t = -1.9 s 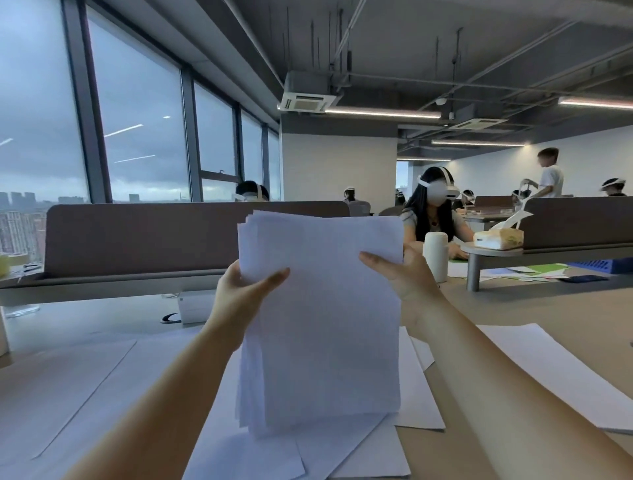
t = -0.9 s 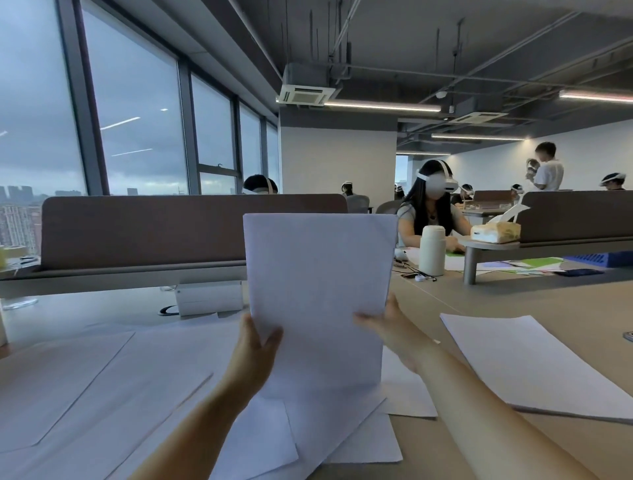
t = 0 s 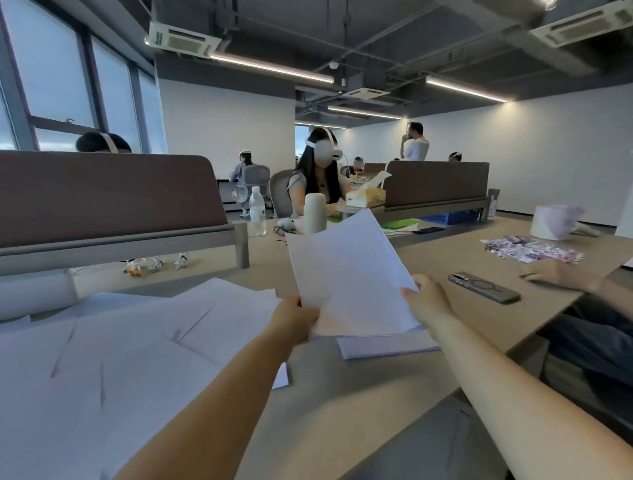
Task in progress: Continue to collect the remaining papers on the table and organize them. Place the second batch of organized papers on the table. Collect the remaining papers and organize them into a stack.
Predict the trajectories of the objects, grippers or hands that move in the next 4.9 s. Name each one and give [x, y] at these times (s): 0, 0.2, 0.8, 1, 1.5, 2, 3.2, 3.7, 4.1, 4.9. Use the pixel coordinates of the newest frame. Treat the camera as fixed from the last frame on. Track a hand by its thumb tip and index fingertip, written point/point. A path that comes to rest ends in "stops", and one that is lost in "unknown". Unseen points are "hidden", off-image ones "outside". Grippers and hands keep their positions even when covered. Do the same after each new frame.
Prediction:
stack of white paper sheets: [351, 279] [371, 313] stops
stack of white paper sheets: hidden hidden [164, 374] [149, 393] [60, 430] [60, 444] [38, 445] [54, 440] [57, 416] [66, 407]
left hand: [312, 315]/[320, 314] [342, 332]/[335, 328] [251, 336]/[234, 323] [128, 373]/[103, 353] [17, 409]/outside [10, 433]/outside outside outside outside outside
right hand: [405, 290]/[401, 283] [417, 310]/[433, 297] [312, 315]/[313, 307] [207, 341]/[228, 325] [111, 356]/[137, 335] [108, 371]/[146, 332] [136, 334]/[146, 355] [159, 376]/[156, 376] [184, 350]/[180, 353] [161, 350]/[157, 317]

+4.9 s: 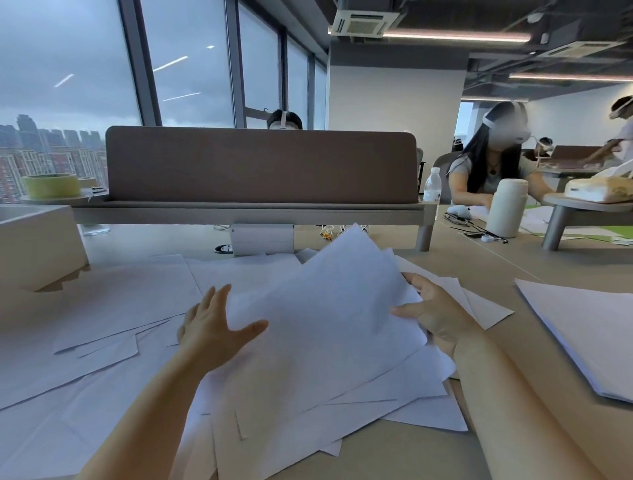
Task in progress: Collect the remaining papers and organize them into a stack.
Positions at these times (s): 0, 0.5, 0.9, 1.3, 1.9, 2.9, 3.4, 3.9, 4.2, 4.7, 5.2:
stack of white paper sheets: [321, 332] [316, 316] [294, 292] [296, 329] [308, 348] [314, 332] [306, 326] [324, 330] [335, 328] [340, 334] [342, 333]
left hand: [265, 317]/[225, 278] [273, 300]/[255, 281] [246, 288]/[237, 289] [244, 318]/[238, 302] [277, 319]/[249, 298] [295, 330]/[260, 303] [295, 331]/[250, 309] [302, 342]/[271, 302] [308, 347]/[293, 306] [292, 342]/[270, 308] [310, 340]/[291, 302]
right hand: [389, 309]/[386, 278] [385, 294]/[382, 268] [411, 267]/[432, 256] [383, 335]/[390, 301] [401, 299]/[429, 297] [408, 296]/[435, 294] [415, 271]/[425, 302] [416, 282]/[414, 290] [389, 315]/[388, 310] [425, 335]/[416, 331] [397, 326]/[392, 313]

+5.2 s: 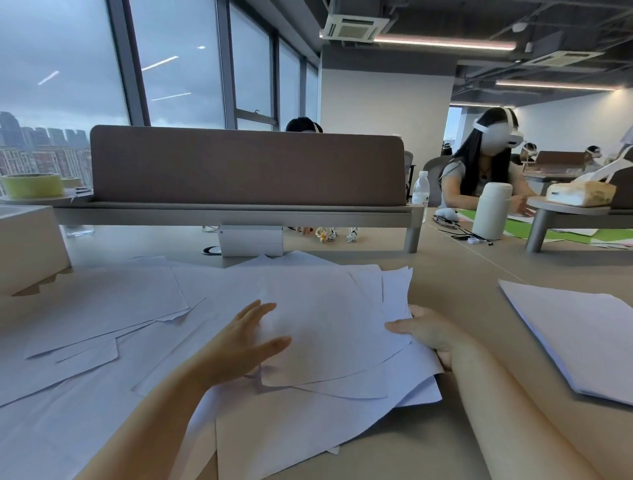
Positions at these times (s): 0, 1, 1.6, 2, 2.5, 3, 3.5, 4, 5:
stack of white paper sheets: [329, 335] [340, 332] [345, 294] [326, 344] [322, 332] [309, 323] [301, 316] [305, 324] [306, 316]
left hand: [297, 342]/[279, 304] [268, 316]/[264, 307] [252, 300]/[248, 313] [264, 315]/[270, 321] [254, 332]/[260, 321] [264, 331]/[270, 315] [272, 317]/[272, 308] [261, 334]/[256, 319] [226, 327]/[213, 313]
right hand: [383, 327]/[379, 315] [402, 326]/[397, 321] [427, 322]/[417, 305] [393, 326]/[388, 321] [413, 307]/[419, 301] [354, 321]/[375, 302] [363, 294]/[372, 301] [352, 303]/[371, 294] [369, 332]/[364, 330]

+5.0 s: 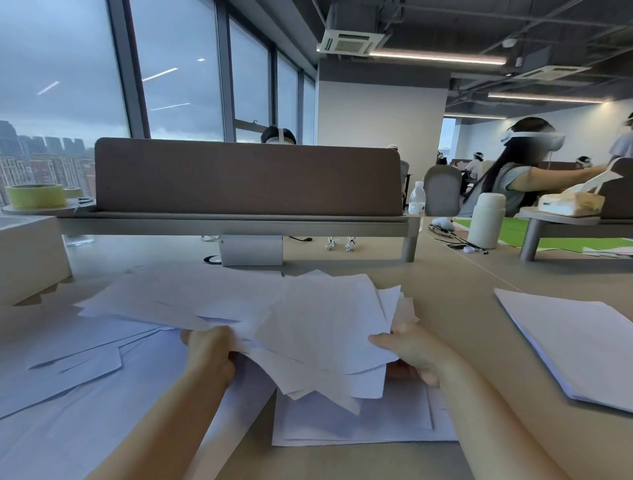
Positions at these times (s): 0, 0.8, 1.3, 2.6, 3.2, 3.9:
stack of white paper sheets: [307, 325] [327, 314] [319, 332] [303, 342] [315, 226] [311, 265]
left hand: [228, 336]/[215, 322] [238, 341]/[236, 329] [237, 335]/[239, 312] [263, 343]/[262, 324] [277, 194]/[272, 184] [260, 194]/[249, 190]
right hand: [368, 340]/[363, 338] [391, 336]/[397, 314] [391, 338]/[389, 327] [367, 307]/[369, 319] [378, 188]/[382, 172] [368, 220]/[368, 209]

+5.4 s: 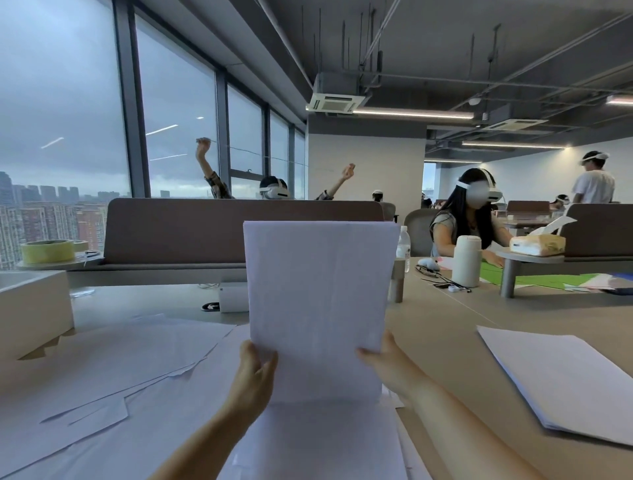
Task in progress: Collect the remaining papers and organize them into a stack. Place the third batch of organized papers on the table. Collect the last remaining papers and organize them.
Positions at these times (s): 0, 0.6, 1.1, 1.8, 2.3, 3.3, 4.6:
stack of white paper sheets: [318, 312] [441, 320] [565, 383] [497, 367] [503, 367] stops
stack of white paper sheets: [321, 445] [321, 445] [321, 445] [321, 445] [321, 445] [290, 410] [302, 406]
left hand: [273, 349]/[269, 346] [402, 346]/[404, 343] [534, 381]/[524, 374] [472, 366]/[453, 359] [334, 364]/[308, 344] [266, 366]/[239, 356] [282, 381]/[244, 372]
right hand: [353, 345]/[359, 327] [526, 364]/[531, 378] outside [590, 400]/[573, 380] [394, 368]/[398, 359] [373, 331]/[370, 328] [367, 319]/[363, 325]

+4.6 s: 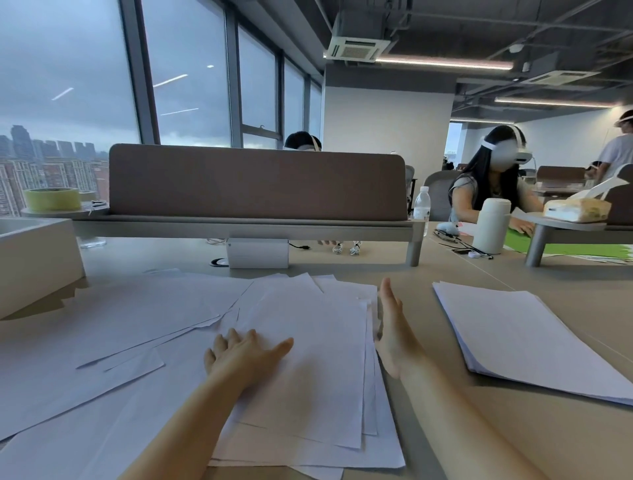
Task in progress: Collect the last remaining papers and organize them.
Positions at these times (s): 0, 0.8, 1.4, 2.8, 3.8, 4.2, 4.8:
stack of white paper sheets: [307, 368] [311, 353] [320, 360] [353, 261] [359, 270] [354, 268] [511, 295]
left hand: [289, 338]/[250, 327] [261, 327]/[239, 311] [268, 339]/[254, 324] [304, 207]/[292, 197] [299, 259]/[300, 246] [301, 337]/[296, 328] [439, 322]/[443, 322]
right hand: [382, 279]/[376, 286] [358, 339]/[355, 323] [363, 338]/[359, 325] [405, 215]/[420, 205] [403, 269]/[406, 256] [403, 339]/[387, 319] [585, 342]/[578, 329]

